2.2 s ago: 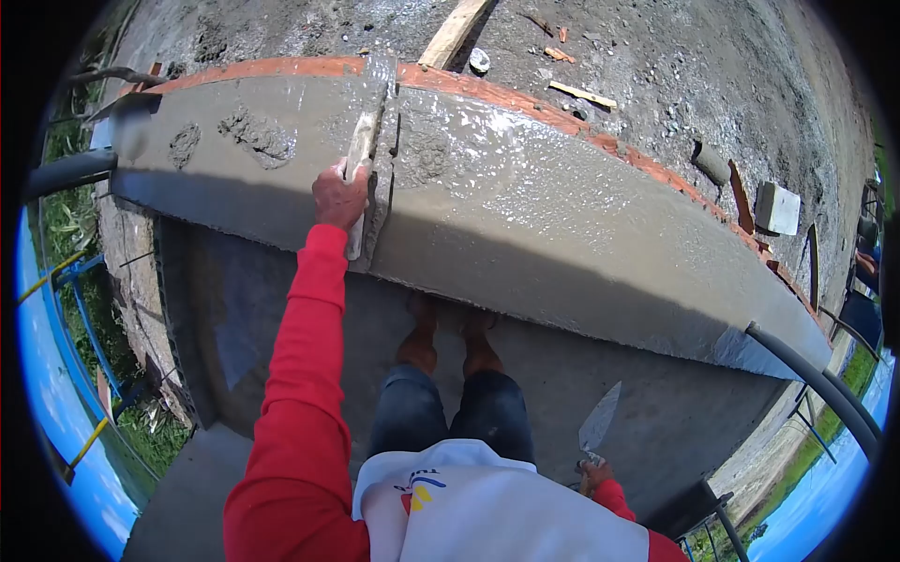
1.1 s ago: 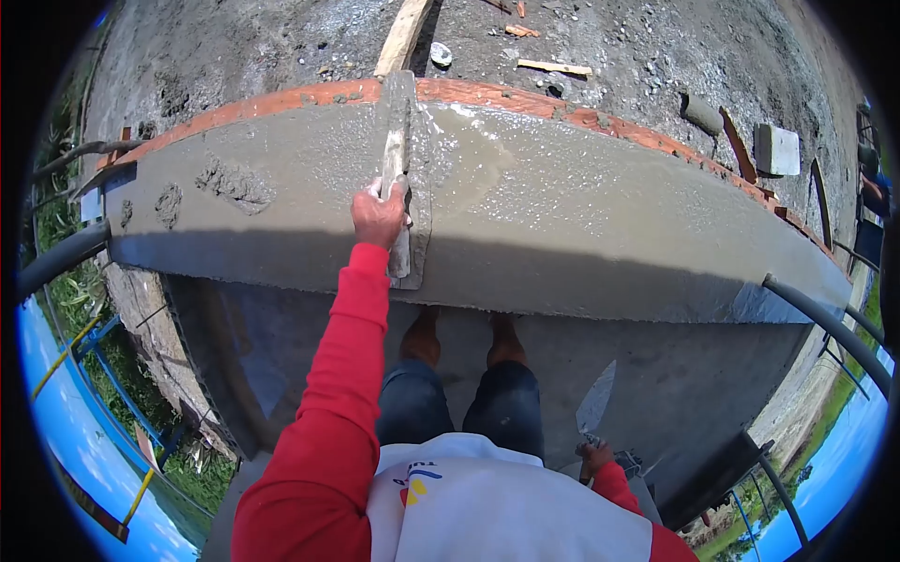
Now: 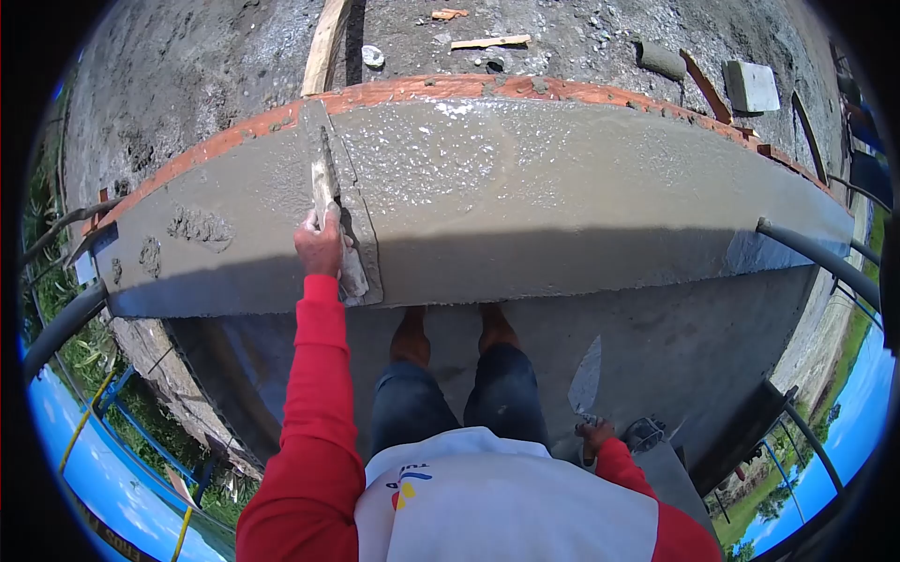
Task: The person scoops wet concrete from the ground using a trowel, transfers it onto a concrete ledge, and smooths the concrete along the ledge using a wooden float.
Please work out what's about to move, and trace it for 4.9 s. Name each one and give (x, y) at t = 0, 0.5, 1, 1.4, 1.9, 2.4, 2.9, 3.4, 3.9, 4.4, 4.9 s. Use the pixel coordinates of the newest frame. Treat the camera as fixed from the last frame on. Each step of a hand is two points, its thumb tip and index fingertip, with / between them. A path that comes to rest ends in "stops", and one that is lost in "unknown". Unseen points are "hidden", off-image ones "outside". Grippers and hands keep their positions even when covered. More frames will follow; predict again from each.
wooden float: (336, 205) (579, 223) (349, 213) (196, 254) (165, 256) (228, 227) (224, 247) (144, 260) (124, 281) (136, 256) (157, 241)
pointed metal trowel: (585, 385) (604, 397) (597, 387) (532, 396) (517, 384) (517, 382) (530, 378) (458, 396) (400, 393) (386, 396) (410, 388)
left hand: (331, 208)/(335, 213) (588, 239)/(569, 227) (363, 220)/(343, 218) (199, 255)/(191, 253) (160, 251)/(167, 252) (229, 235)/(229, 234) (227, 249)/(220, 244) (145, 264)/(141, 262) (120, 281)/(126, 282) (132, 256)/(138, 256) (153, 244)/(159, 243)
right hand: (580, 427)/(584, 427) (597, 433)/(598, 432) (586, 433)/(591, 427) (520, 440)/(526, 435) (508, 433)/(517, 427) (510, 429)/(519, 425) (522, 425)/(528, 421) (445, 441)/(459, 436) (388, 440)/(407, 439) (373, 439)/(390, 436) (404, 433)/(414, 430)

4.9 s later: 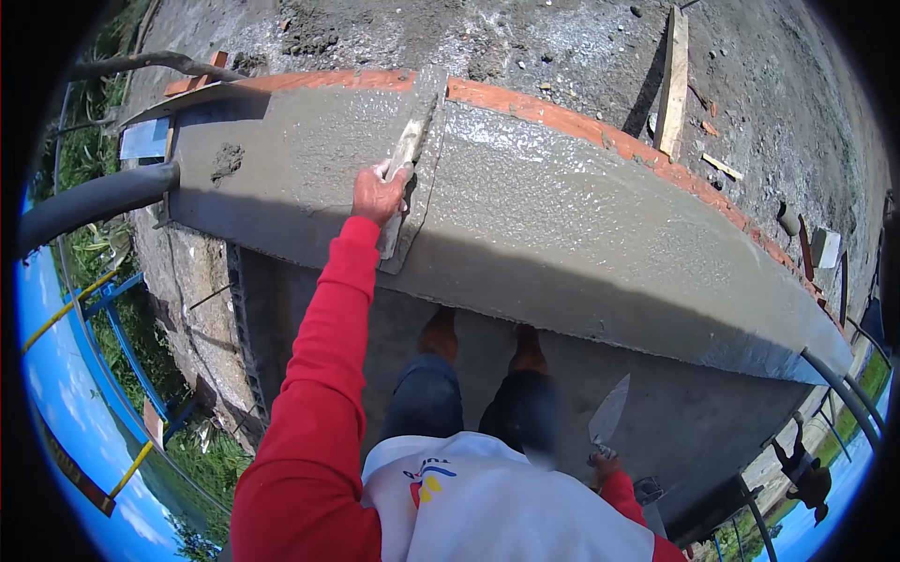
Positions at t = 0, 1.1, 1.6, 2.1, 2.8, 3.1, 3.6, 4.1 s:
wooden float: (409, 169) (273, 171) (320, 175) (394, 187) (563, 222) (632, 261) (478, 227) (295, 208)
pointed metal trowel: (606, 417) (605, 420) (596, 412) (601, 421) (601, 438) (605, 436) (620, 434) (605, 425)
left hand: (409, 170)/(400, 170) (270, 169)/(267, 172) (314, 176)/(308, 173) (388, 189)/(378, 187) (566, 222)/(558, 224) (637, 271)/(621, 260) (491, 233)/(468, 223) (294, 210)/(290, 209)

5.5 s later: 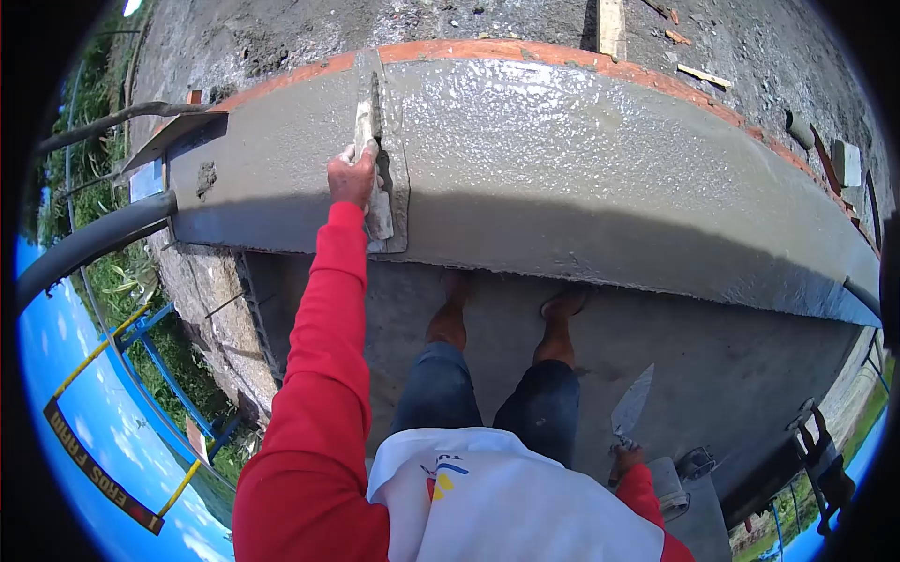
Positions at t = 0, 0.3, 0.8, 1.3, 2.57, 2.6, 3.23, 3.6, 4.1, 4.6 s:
wooden float: (374, 152) (453, 154) (602, 162) (680, 191) (772, 235) (777, 236) (801, 305) (779, 248) (806, 296) (776, 213)
pointed metal trowel: (629, 409) (634, 416) (648, 421) (663, 422) (691, 435) (690, 436) (679, 442) (691, 428) (696, 425) (702, 417)
left hand: (372, 145)/(372, 151) (454, 146)/(448, 150) (611, 157)/(595, 154) (686, 200)/(668, 185) (780, 230)/(767, 227) (785, 232)/(773, 230) (804, 312)/(799, 298) (784, 258)/(773, 243) (806, 305)/(805, 293) (783, 218)/(770, 203)
right hand: (615, 448)/(620, 446) (617, 451)/(623, 450) (632, 453)/(634, 451) (646, 455)/(649, 453) (680, 455)/(676, 456) (679, 456)/(676, 457) (669, 459)/(666, 461) (679, 451)/(676, 453) (686, 446)/(682, 447) (693, 442)/(691, 443)

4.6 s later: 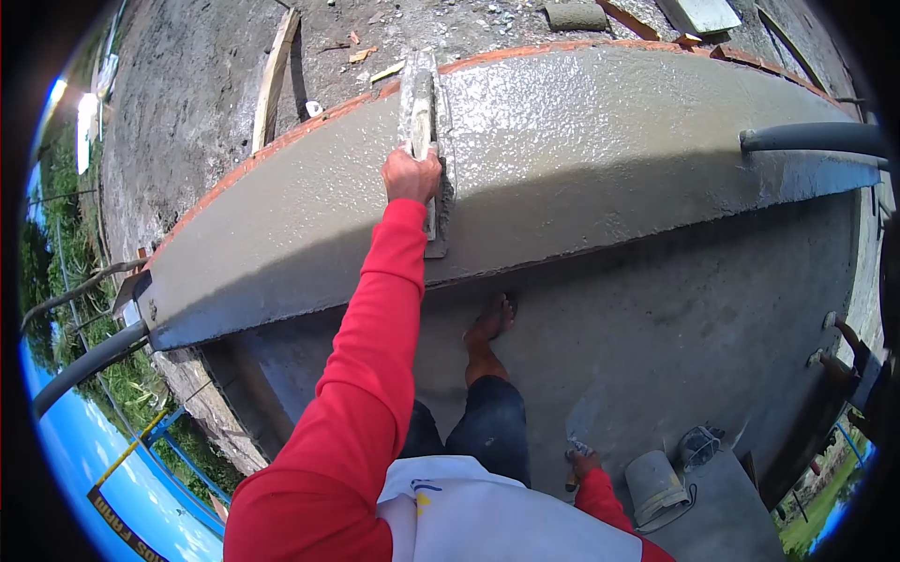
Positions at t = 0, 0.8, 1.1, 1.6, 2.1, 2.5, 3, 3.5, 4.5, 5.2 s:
wooden float: (422, 152) (214, 286) (192, 302) (166, 320) (154, 330) (150, 324) (147, 328) (149, 325) stops
pointed metal trowel: (584, 419) (515, 449) (464, 446) (341, 399) (282, 406) (247, 405) (252, 400) (250, 391) (265, 388) (262, 379)
left hand: (435, 149)/(408, 149) (214, 287)/(213, 282) (192, 304)/(190, 300) (166, 321)/(166, 321) (154, 334)/(154, 331) (149, 327)/(149, 324) (146, 332)/(148, 331) (146, 326)/(150, 327) (154, 323)/(157, 320) (148, 323)/(153, 326)
right hand: (570, 453)/(578, 453) (504, 488)/(518, 485) (463, 478)/(474, 476) (339, 421)/(351, 419) (279, 432)/(290, 432) (241, 438)/(251, 440) (245, 435)/(255, 437) (244, 433)/(254, 432) (262, 427)/(268, 427) (259, 414)/(267, 417)

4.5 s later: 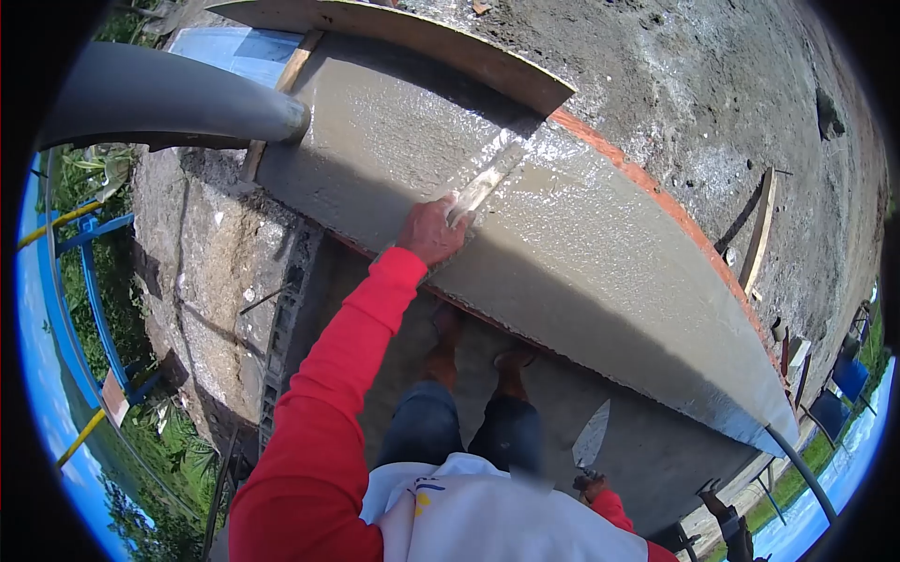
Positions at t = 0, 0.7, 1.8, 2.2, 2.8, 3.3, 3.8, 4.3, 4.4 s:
wooden float: (461, 208) (348, 155) (454, 203) (529, 248) (380, 162) (457, 143) (553, 191) (472, 260) (467, 236)
left hand: (464, 218)/(449, 204) (340, 142)/(329, 150) (462, 199)/(440, 189) (529, 250)/(512, 229) (369, 129)/(375, 139) (447, 105)/(440, 123) (551, 164)/(533, 167) (471, 275)/(475, 249) (466, 248)/(468, 222)

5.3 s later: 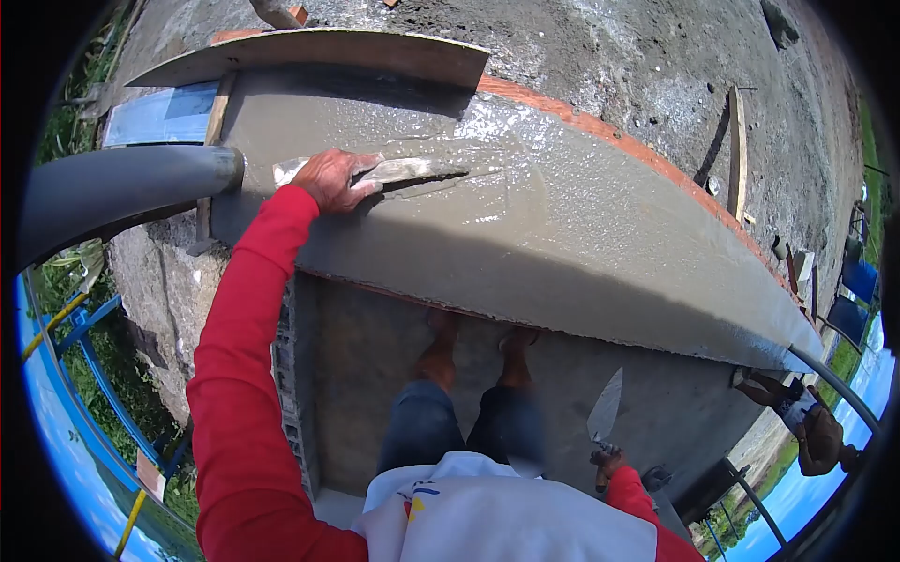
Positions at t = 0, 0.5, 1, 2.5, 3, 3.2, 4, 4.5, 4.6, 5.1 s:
wooden float: (368, 174) (368, 132) (307, 180) (449, 208) (518, 209) (467, 179) (587, 252) (501, 213) (534, 226) (649, 273)
pointed metal trowel: (603, 413) (598, 408) (596, 409) (609, 418) (616, 417) (619, 415) (639, 416) (627, 437) (622, 444) (624, 453)
left hand: (370, 187)/(373, 160) (370, 139)/(368, 113) (296, 184)/(285, 171) (448, 211)/(435, 201) (513, 216)/(493, 200) (468, 185)/(451, 174) (590, 259)/(570, 238) (509, 215)/(493, 204) (540, 231)/(522, 217) (660, 273)/(641, 257)
right hand: (595, 455)/(598, 455) (590, 451)/(594, 452) (591, 450)/(593, 452) (604, 456)/(605, 458) (611, 454)/(611, 452) (612, 451)/(611, 452) (631, 448)/(629, 447) (620, 465)/(618, 468) (612, 471)/(611, 474) (617, 480)/(615, 480)

